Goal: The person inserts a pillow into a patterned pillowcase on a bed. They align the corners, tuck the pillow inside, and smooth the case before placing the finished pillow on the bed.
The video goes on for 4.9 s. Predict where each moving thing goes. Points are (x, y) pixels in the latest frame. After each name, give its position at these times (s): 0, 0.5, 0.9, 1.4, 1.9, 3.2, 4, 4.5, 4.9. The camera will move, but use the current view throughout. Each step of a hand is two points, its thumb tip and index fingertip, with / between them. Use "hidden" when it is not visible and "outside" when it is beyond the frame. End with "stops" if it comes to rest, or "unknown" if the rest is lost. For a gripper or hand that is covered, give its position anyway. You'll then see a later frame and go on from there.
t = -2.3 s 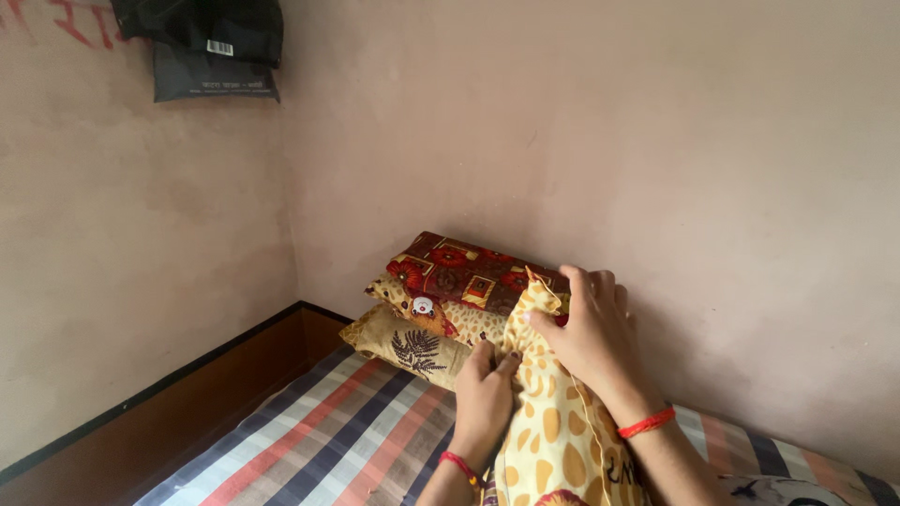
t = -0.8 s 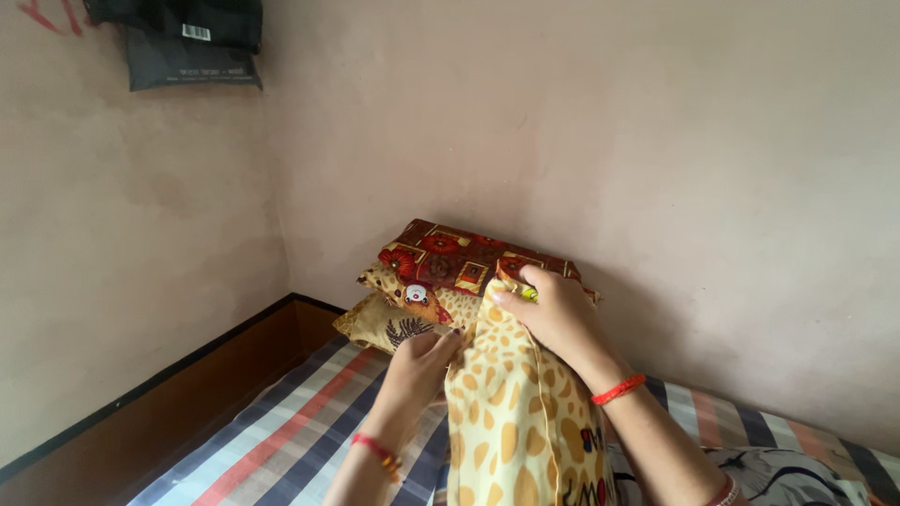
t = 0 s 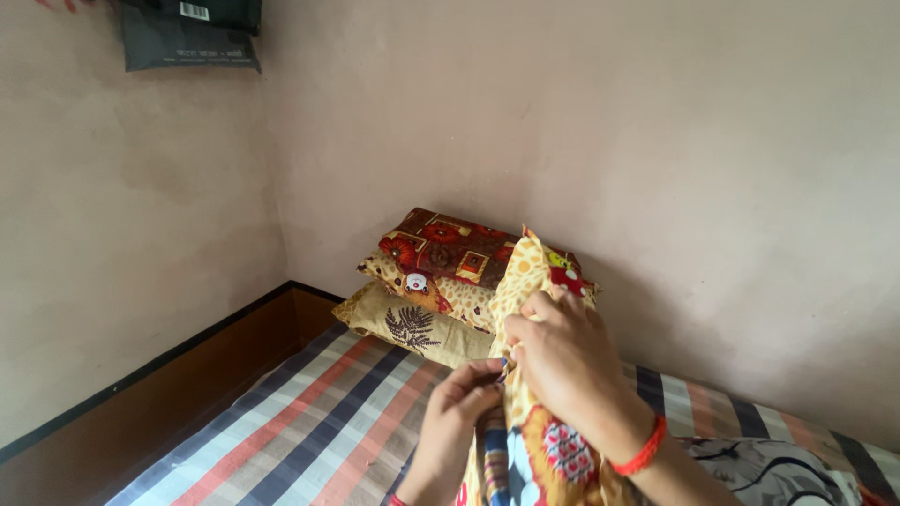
pillow in yellow spotted teddy-bear pillowcase: (541, 408) (564, 404) (572, 402) (570, 389) (563, 383) (542, 380) (502, 376) (468, 381) (418, 385)
left hand: (493, 385)/(502, 367) (546, 415)/(546, 368) (521, 383)/(521, 373) (548, 424)/(535, 401) (534, 386)/(533, 363) (467, 317)/(481, 349) (470, 298)/(472, 336) (442, 335)/(453, 359) (392, 331)/(392, 352)
right hand: (513, 352)/(513, 337) (506, 334)/(513, 333) (507, 340)/(514, 333) (550, 373)/(558, 366) (526, 375)/(533, 366) (472, 462)/(487, 451) (466, 354)/(484, 354) (465, 346)/(468, 326) (421, 332)/(433, 303)

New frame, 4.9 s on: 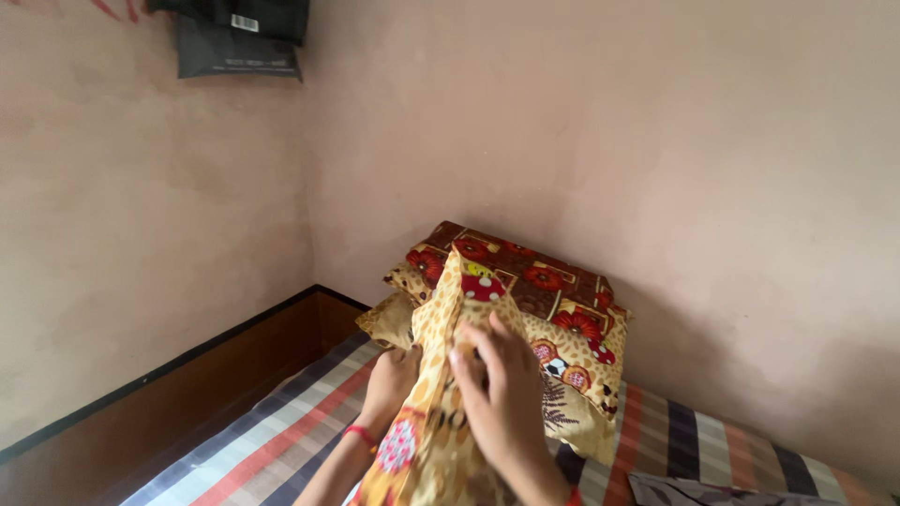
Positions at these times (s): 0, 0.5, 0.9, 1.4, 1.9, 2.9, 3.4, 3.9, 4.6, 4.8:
pillow in yellow spotted teddy-bear pillowcase: (443, 408) (447, 433) (437, 437) (426, 449) (429, 452) (414, 456) (527, 504) outside outside outside
left hand: (418, 347)/(417, 368) (378, 418)/(395, 422) (371, 426)/(393, 427) (373, 426)/(375, 441) (382, 465)/(372, 418) (332, 430)/(335, 401) (423, 408)/(402, 434) (389, 420)/(381, 443) (522, 457)/(498, 455) (457, 465)/(416, 445)
right hand: (452, 356)/(465, 325) (472, 311)/(444, 302) (453, 332)/(448, 362) (406, 391)/(402, 361) (413, 351)/(438, 365) (475, 342)/(475, 377) (439, 424)/(446, 440) (525, 439)/(530, 452) (553, 450)/(555, 445) (625, 461)/(635, 459)

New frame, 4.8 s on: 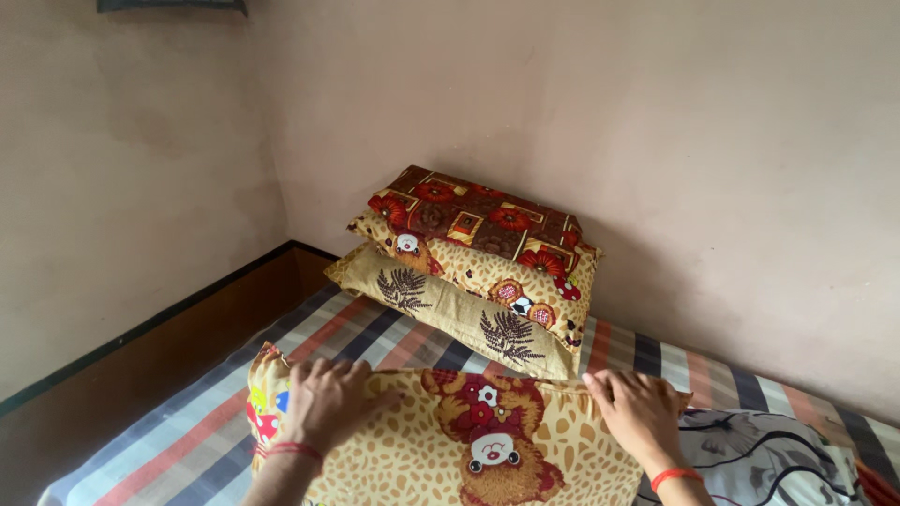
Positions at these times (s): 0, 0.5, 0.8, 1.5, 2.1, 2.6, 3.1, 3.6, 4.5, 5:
pillow in yellow spotted teddy-bear pillowcase: (464, 444) (465, 451) (450, 441) (440, 464) (438, 447) (439, 443) (442, 446) (445, 447) (452, 426) (449, 435)
left hand: (409, 395)/(372, 380) (403, 395)/(355, 400) (402, 382)/(377, 364) (449, 468)/(440, 427) (420, 428)/(406, 398) (410, 440)/(395, 409) (425, 471)/(396, 429) outside/(413, 455) (357, 476)/(355, 424) (350, 419)/(348, 379)
right hand: (579, 384)/(592, 382) (536, 390)/(561, 397) (521, 375)/(532, 375) (450, 453)/(453, 430) (436, 407)/(443, 390) (490, 429)/(503, 411) (518, 458)/(533, 436) outside/(510, 441) (541, 472)/(536, 423) (511, 472)/(492, 392)

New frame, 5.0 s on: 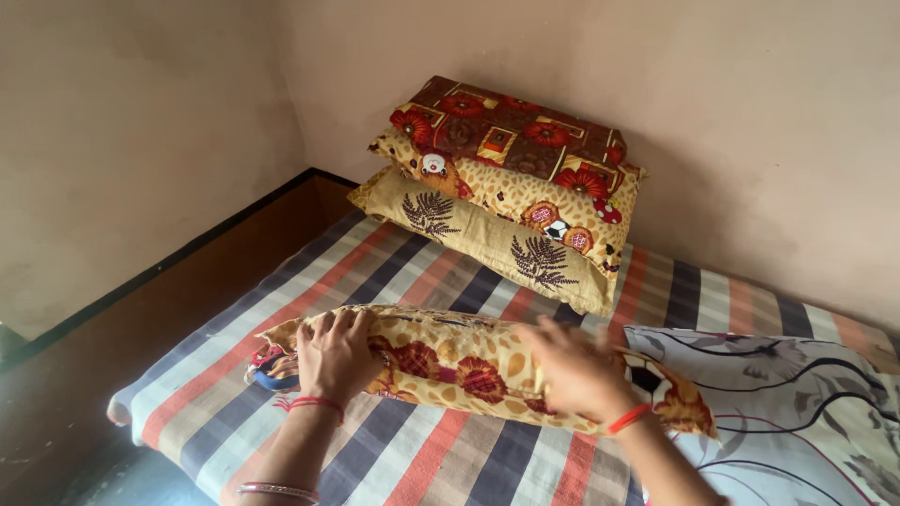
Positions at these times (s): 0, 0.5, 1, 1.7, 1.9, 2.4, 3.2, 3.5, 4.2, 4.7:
pillow in yellow spotted teddy-bear pillowcase: (478, 368) (477, 359) (484, 338) (498, 333) (505, 334) (515, 347) (508, 338) (504, 337) (500, 333) (491, 339)
left hand: (375, 351)/(371, 311) (361, 335)/(316, 307) (363, 306)/(317, 281) (318, 288)/(305, 315) (304, 293)/(315, 309) (314, 318)/(313, 316) (328, 308)/(329, 314) (329, 313)/(337, 316) (347, 310)/(346, 307) (323, 311)/(333, 314)
right hand: (543, 405)/(523, 326) (537, 392)/(587, 327) (476, 364)/(496, 291) (481, 349)/(504, 280) (485, 350)/(506, 279) (389, 342)/(402, 281) (315, 298)/(328, 299) (313, 308)/(328, 311) (328, 283)/(318, 271) (316, 319)/(323, 292)

